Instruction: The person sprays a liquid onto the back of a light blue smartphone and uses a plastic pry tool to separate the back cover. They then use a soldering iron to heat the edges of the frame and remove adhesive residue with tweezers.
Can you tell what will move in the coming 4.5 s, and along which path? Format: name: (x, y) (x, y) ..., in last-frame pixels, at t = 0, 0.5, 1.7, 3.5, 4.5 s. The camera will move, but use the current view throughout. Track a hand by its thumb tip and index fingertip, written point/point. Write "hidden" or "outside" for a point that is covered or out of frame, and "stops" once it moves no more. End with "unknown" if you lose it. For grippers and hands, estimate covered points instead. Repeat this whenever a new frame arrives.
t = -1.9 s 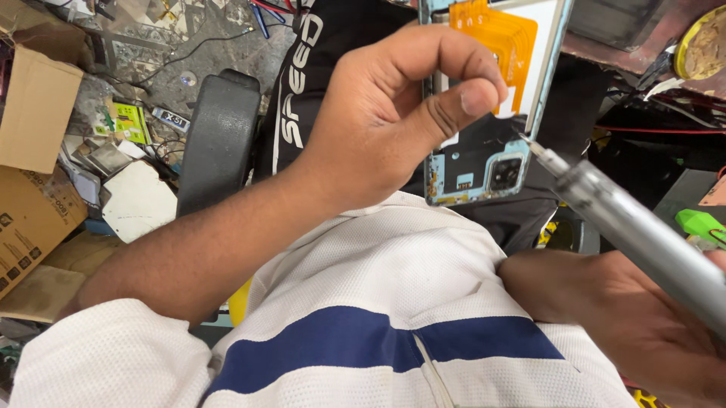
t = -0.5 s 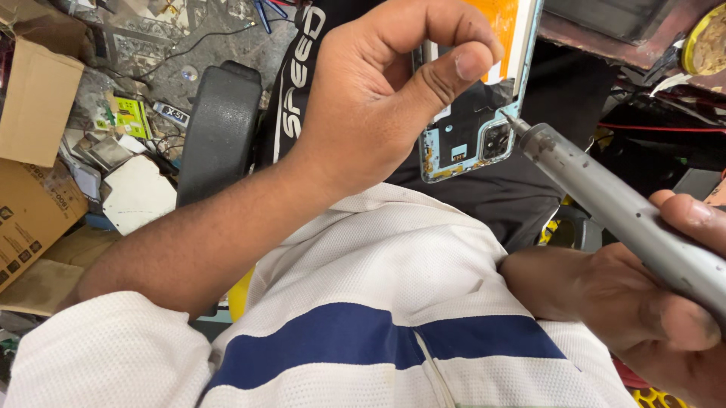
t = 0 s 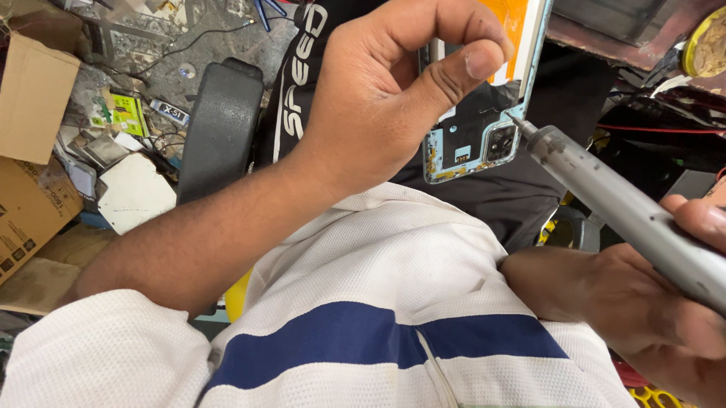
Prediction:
light blue smartphone without back cover: (491, 54) (493, 63) (490, 59) (483, 68) (464, 44)
grey pen-shaped electric tool: (627, 213) (652, 222) (637, 214) (648, 242) (543, 265)
left hand: (486, 59)/(488, 65) (494, 82)/(495, 81) (486, 61)/(489, 69) (483, 49)/(491, 68) (455, 7)/(474, 41)
right hand: (691, 309)/outside outside (690, 277)/(725, 275) (725, 330)/outside (553, 315)/(617, 309)

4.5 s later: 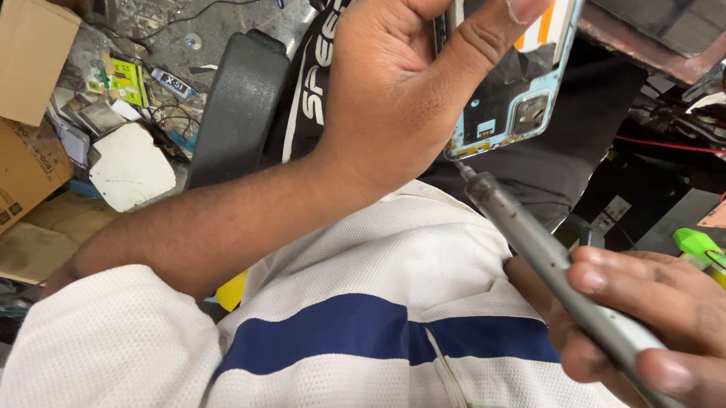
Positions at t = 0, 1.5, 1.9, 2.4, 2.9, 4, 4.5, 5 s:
light blue smartphone without back cover: (517, 51) (482, 68) (480, 67) (473, 58) (473, 53) (476, 64) stops
grey pen-shaped electric tool: (556, 272) (535, 277) (530, 272) (499, 265) (490, 259) (583, 254) (651, 231) (640, 234)
left hand: (518, 13)/(524, 49) outside/(452, 62) outside/(449, 69) outside/(442, 69) outside/(451, 59) outside/(444, 52) outside/(406, 73) outside/(415, 61)
right hand: (560, 321)/(628, 320) (533, 334)/(560, 287) (531, 333)/(554, 287) (490, 347)/(532, 306) (476, 333)/(511, 306) (552, 287)/(630, 308) (705, 291)/outside unknown

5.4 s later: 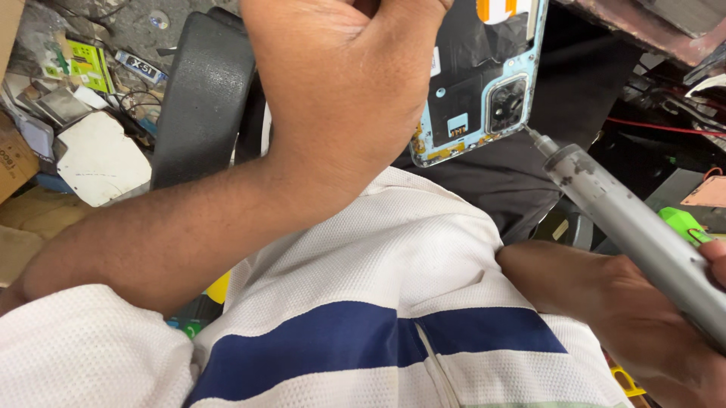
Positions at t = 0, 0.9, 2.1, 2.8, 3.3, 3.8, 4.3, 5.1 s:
light blue smartphone without back cover: (481, 45) (479, 42) (486, 45) (558, 82) (548, 52) (549, 41) (548, 39) (536, 40)
grey pen-shaped electric tool: (641, 232) (634, 234) (671, 249) (696, 232) (685, 254) (644, 261) (643, 260) (646, 269)
left hand: outside/(423, 50) outside/(423, 55) outside/(438, 54) (578, 111)/(577, 95) (556, 77)/(551, 81) (558, 63)/(550, 87) (561, 78)/(554, 88) (575, 82)/(554, 92)
right hand: (712, 333)/outside (705, 274)/outside (673, 349)/(725, 295) (685, 315)/(715, 305) (724, 311)/outside outside outside outside

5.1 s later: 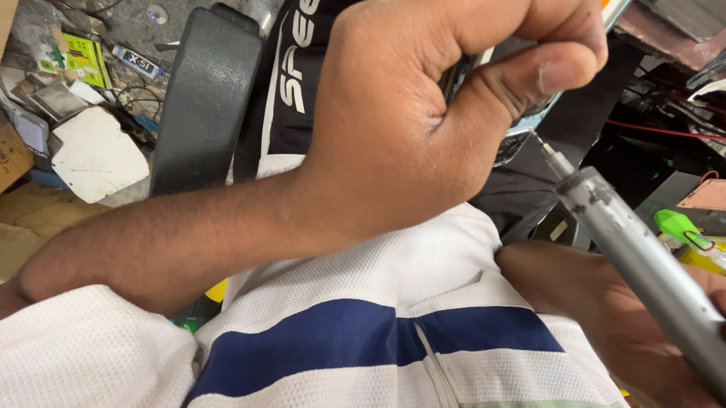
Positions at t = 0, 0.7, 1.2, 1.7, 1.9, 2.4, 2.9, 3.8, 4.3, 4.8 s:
light blue smartphone without back cover: (539, 43) (594, 84) (573, 86) (554, 86) (624, 88) (713, 43) outside (720, 61) outside outside
grey pen-shaped electric tool: (647, 270) (662, 244) (712, 265) (599, 129) (694, 129) (721, 134) outside outside outside outside
left hand: (577, 85)/(557, 95) (581, 168)/(565, 149) (561, 131)/(551, 118) (575, 118)/(565, 111) (592, 2)/outside outside outside unknown
right hand: outside (720, 282)/outside outside (549, 107)/(554, 74) (650, 97)/(662, 59) outside outside outside outside (725, 143)/(710, 97)

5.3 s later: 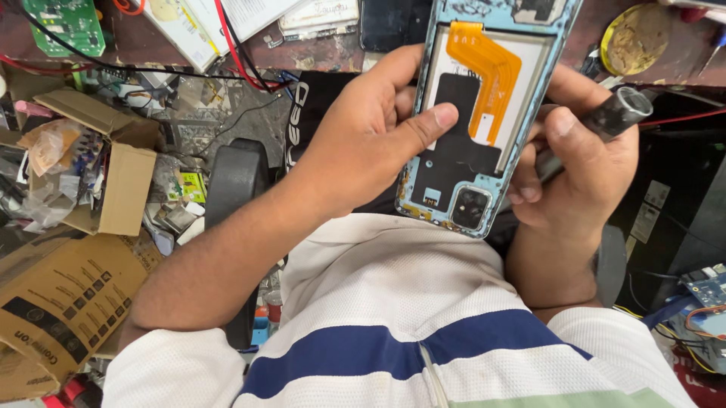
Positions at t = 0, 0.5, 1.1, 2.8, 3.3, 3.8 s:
light blue smartphone without back cover: (482, 102) (469, 101) (449, 97) (295, 31) (342, 65) (408, 146)
grey pen-shaped electric tool: (573, 147) (557, 145) (525, 153) hidden hidden hidden
left hand: (451, 114)/(463, 62) (449, 116)/(446, 70) (445, 87)/(443, 66) (211, 26)/outside (277, 34)/(314, 24) (399, 126)/(409, 100)
right hand: (565, 122)/(531, 71) (548, 123)/(525, 56) (510, 125)/(491, 78) unknown

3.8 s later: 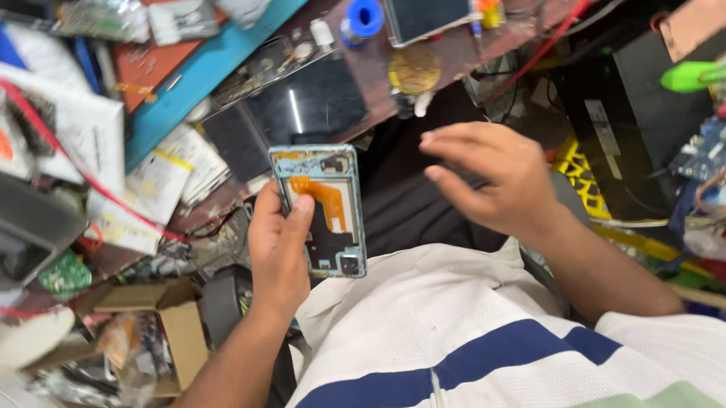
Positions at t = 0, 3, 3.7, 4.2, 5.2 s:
light blue smartphone without back cover: (321, 212) (301, 185) (275, 185) stops
metal tweezers: hidden hidden (349, 197) (346, 227) (356, 212)
left hand: (303, 204)/(303, 181) (243, 214)/(281, 156) (237, 227)/(266, 168) (230, 234)/(264, 168) (246, 237)/(268, 174)
right hand: (428, 172)/(427, 150) outside (298, 179)/(301, 154) (303, 197)/(298, 180) (314, 189)/(311, 174)

